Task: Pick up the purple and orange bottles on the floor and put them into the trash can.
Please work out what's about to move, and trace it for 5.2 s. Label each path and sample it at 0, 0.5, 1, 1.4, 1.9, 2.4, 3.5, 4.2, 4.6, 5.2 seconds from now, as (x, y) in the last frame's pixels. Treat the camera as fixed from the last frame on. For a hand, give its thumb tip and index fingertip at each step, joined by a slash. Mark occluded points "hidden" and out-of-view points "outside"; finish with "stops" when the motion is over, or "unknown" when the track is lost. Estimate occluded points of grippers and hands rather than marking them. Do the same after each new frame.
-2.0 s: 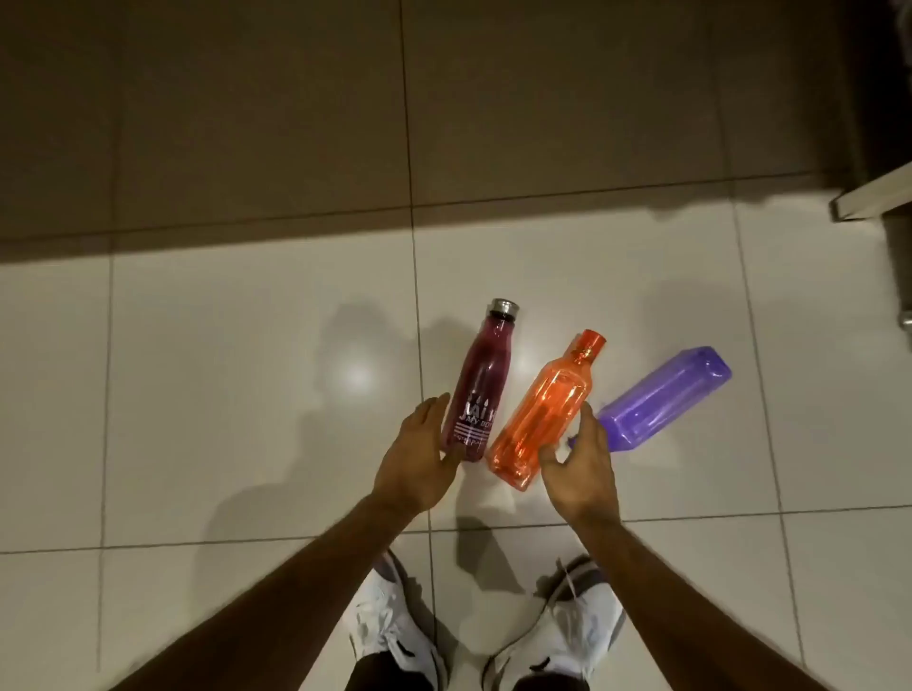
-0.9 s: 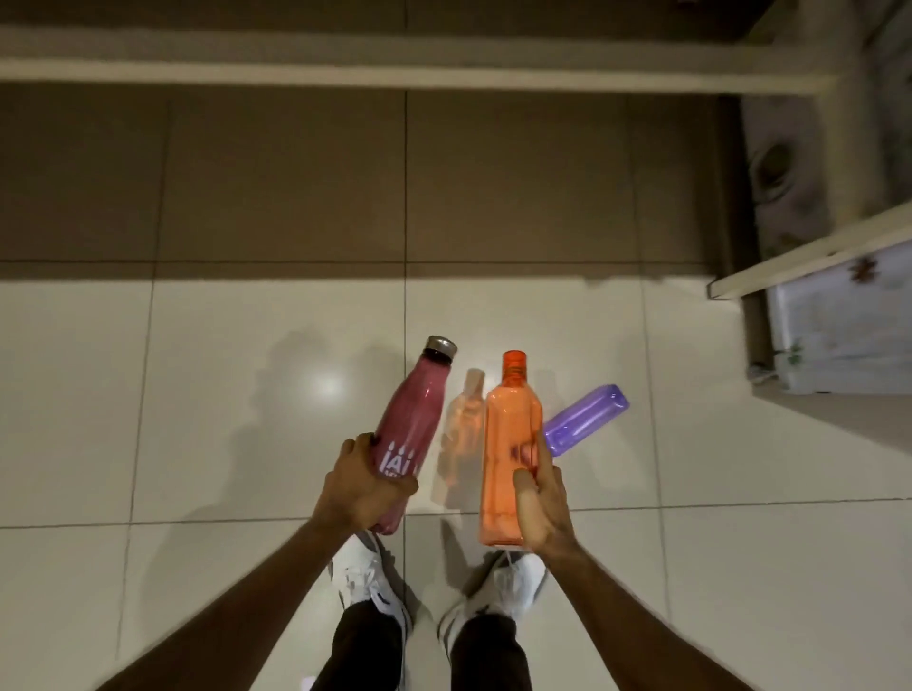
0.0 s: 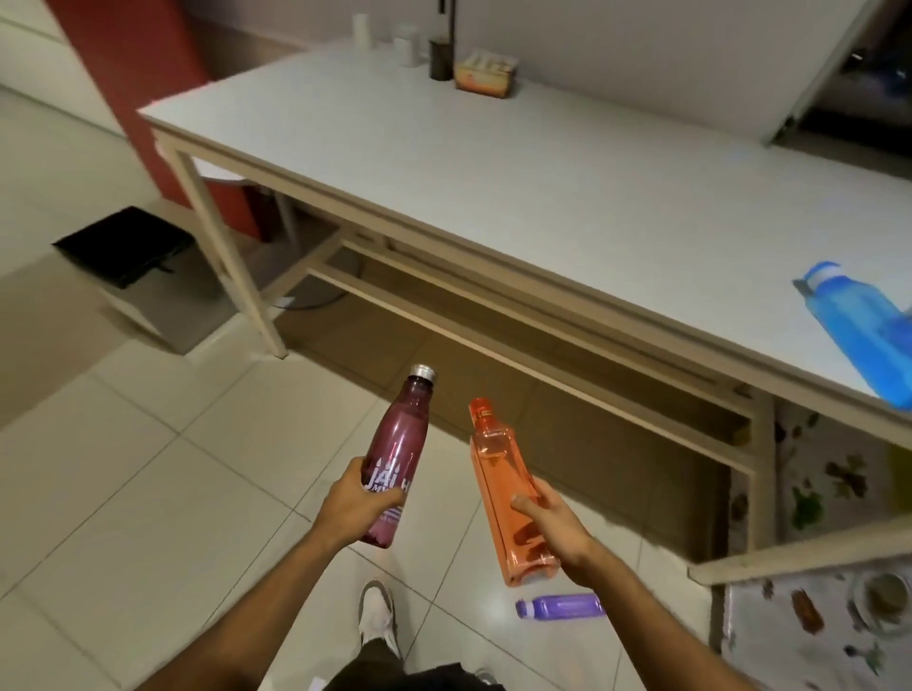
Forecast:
maroon bottle with silver cap: (396, 456) (260, 448) (168, 377) (115, 312) (25, 262) outside outside outside (45, 214) (80, 219)
orange plastic bottle: (507, 496) (375, 438) (279, 361) (232, 304) (142, 258) (67, 223) (64, 166) (82, 194) (120, 263) (108, 242)
left hand: (405, 502)/(381, 468) (269, 473)/(248, 462) (182, 397)/(164, 397) (131, 326)/(117, 335) (35, 272)/(24, 286) outside outside (2, 178)/outside (45, 225)/(41, 225) (70, 226)/(77, 229)
right hand: (513, 498)/(517, 478) (368, 436)/(374, 414) (275, 361)/(289, 347) (229, 300)/(240, 292) (129, 250)/(144, 248) (56, 215)/(76, 217) (58, 161)/(68, 159) (74, 189)/(92, 193) (106, 250)/(123, 254) (117, 207)/(122, 214)

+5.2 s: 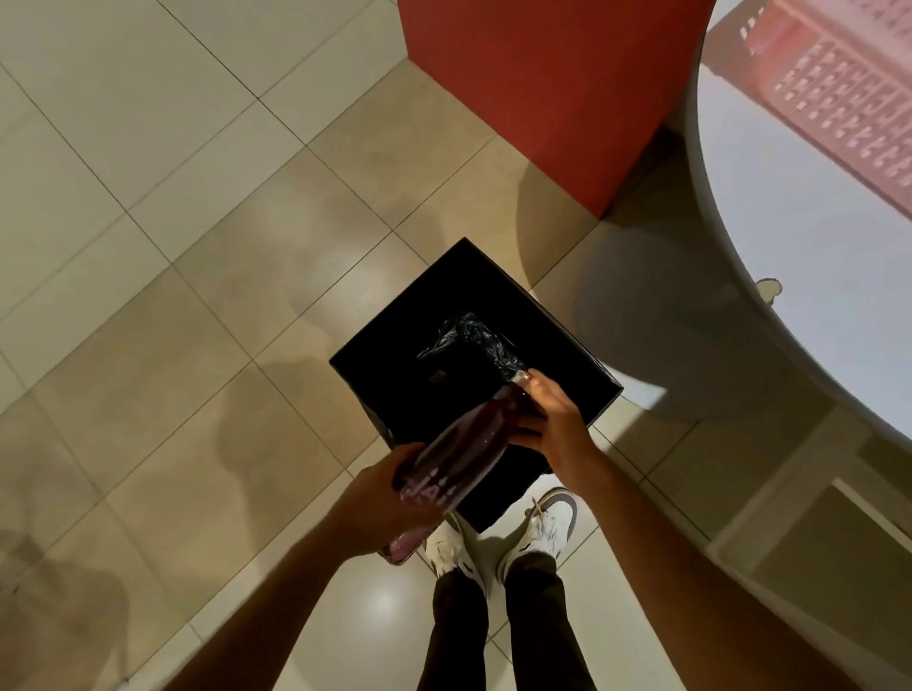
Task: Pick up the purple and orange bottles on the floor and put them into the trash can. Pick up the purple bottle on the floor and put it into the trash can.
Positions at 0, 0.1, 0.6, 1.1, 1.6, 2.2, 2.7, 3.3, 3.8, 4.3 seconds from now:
maroon bottle with silver cap: (456, 463) (467, 458) (516, 436) hidden hidden hidden hidden hidden hidden hidden
orange plastic bottle: (471, 440) (468, 433) (448, 384) (448, 384) hidden hidden hidden hidden hidden hidden
left hand: (444, 508)/(430, 451) (452, 507)/(440, 446) (456, 478)/(440, 423) (460, 483)/(430, 421) (552, 494)/(510, 386) outside unknown
right hand: (523, 386)/(514, 378) (526, 390)/(521, 380) (542, 430)/(566, 396) (519, 456)/(529, 416) (614, 477)/(643, 402) outside unknown

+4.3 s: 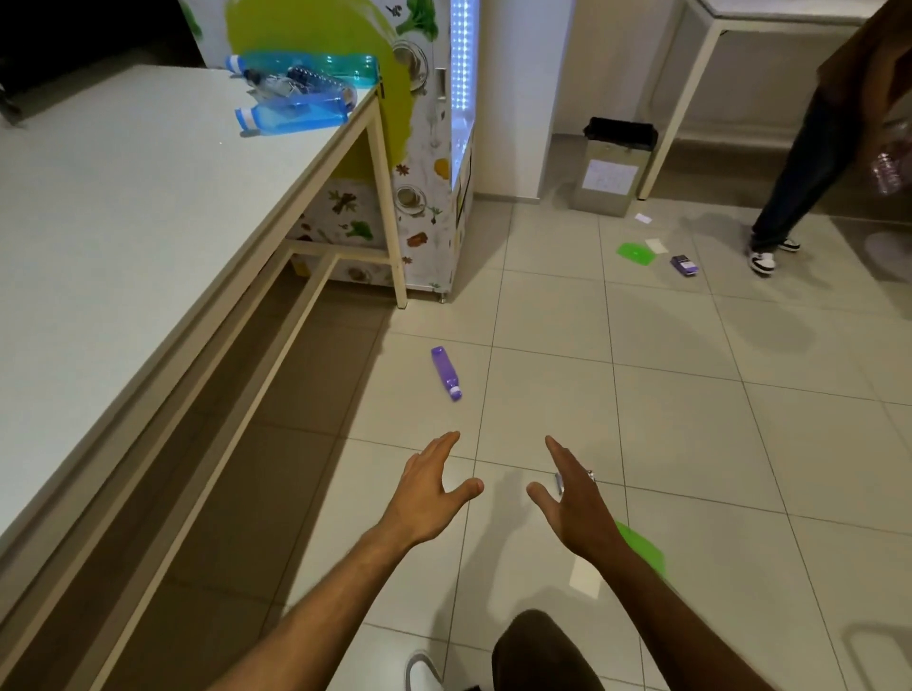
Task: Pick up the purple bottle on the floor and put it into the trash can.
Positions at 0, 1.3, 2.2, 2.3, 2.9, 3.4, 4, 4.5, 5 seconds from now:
purple plastic bottle: (446, 372) (446, 372) (446, 372) (446, 372) (446, 372) (447, 329) (436, 232) (381, 250) (305, 354)
left hand: (478, 474)/(454, 427) (430, 256)/(414, 248) (440, 331)/(428, 329) (440, 346)/(429, 346) (443, 368)/(446, 373) (445, 325)/(439, 328) (430, 217)/(418, 225) (383, 235)/(365, 249) (291, 355)/(272, 386)
right hand: (530, 483)/(548, 437) (463, 266)/(471, 249) (463, 337)/(466, 329) (460, 353)/(465, 344) (442, 379)/(449, 372) (446, 337)/(450, 323) (452, 234)/(439, 222) (414, 241)/(373, 227) (332, 327)/(283, 330)

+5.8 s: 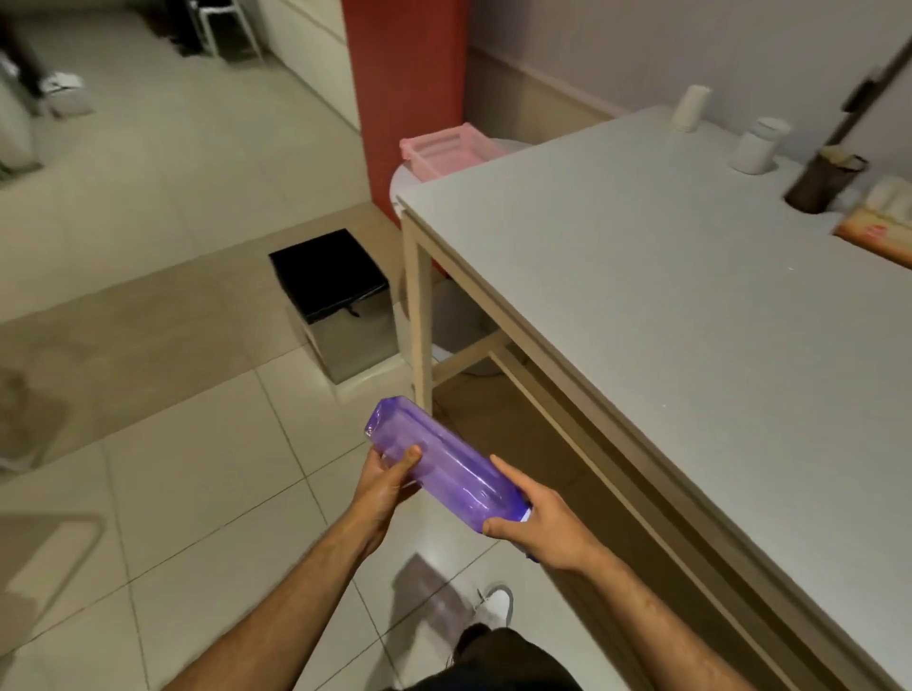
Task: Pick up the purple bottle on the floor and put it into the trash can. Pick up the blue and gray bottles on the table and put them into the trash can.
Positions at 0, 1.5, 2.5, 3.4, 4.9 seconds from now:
purple plastic bottle: (452, 469) (236, 249) (275, 194) (323, 292) (241, 179)
left hand: (423, 443)/(401, 427) (203, 254)/(197, 261) (254, 207)/(252, 203) (308, 310)/(302, 293) (300, 158)/(315, 136)
right hand: (481, 528)/(487, 453) (258, 268)/(265, 247) (286, 208)/(299, 202) (317, 299)/(325, 296) (317, 167)/(337, 156)

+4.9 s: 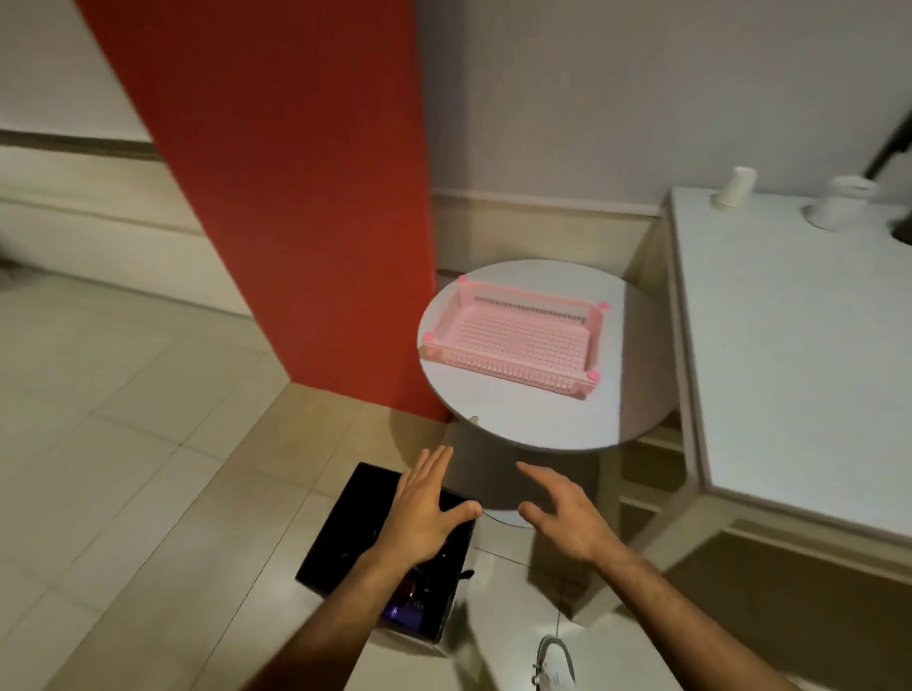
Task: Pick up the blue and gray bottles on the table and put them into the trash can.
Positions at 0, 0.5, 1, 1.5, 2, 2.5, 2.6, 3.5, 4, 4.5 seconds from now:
left hand: (479, 500)/(447, 441) (636, 638)/(617, 540) outside outside unknown
right hand: (521, 501)/(520, 458) (702, 668)/(721, 604) outside outside unknown

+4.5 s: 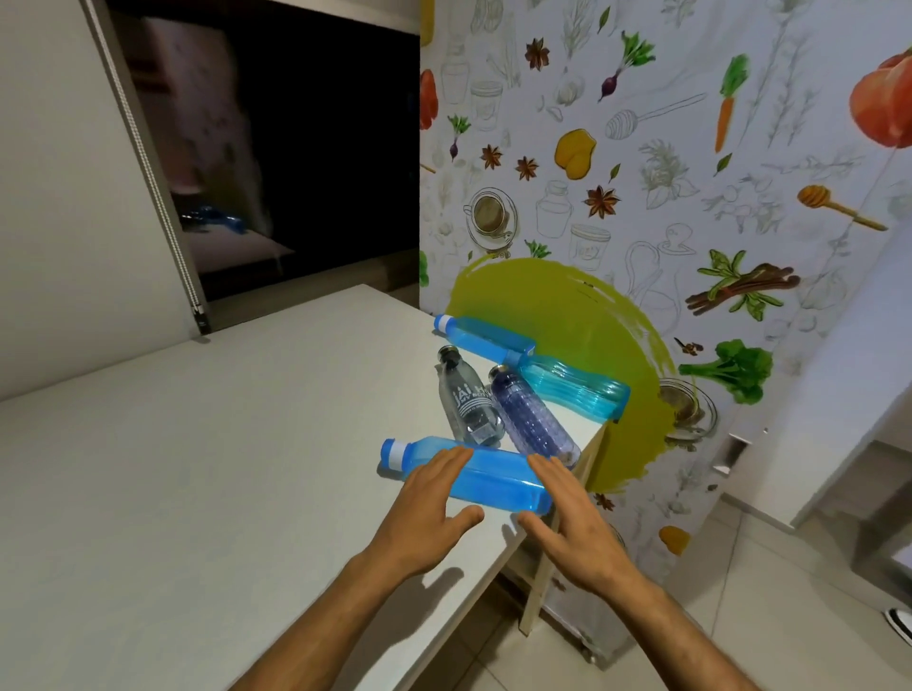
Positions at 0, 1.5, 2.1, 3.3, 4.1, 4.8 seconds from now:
blue plastic bottle: (472, 474) (375, 510) (348, 528) hidden hidden hidden
gray bottle with silver cap: (467, 399) (409, 406) (403, 413) hidden hidden hidden
left hand: (484, 504)/(468, 444) (407, 516)/(371, 462) (381, 518)/(338, 473) unknown
right hand: (519, 506)/(530, 450) (417, 446)/(395, 390) (413, 446)/(394, 392) unknown

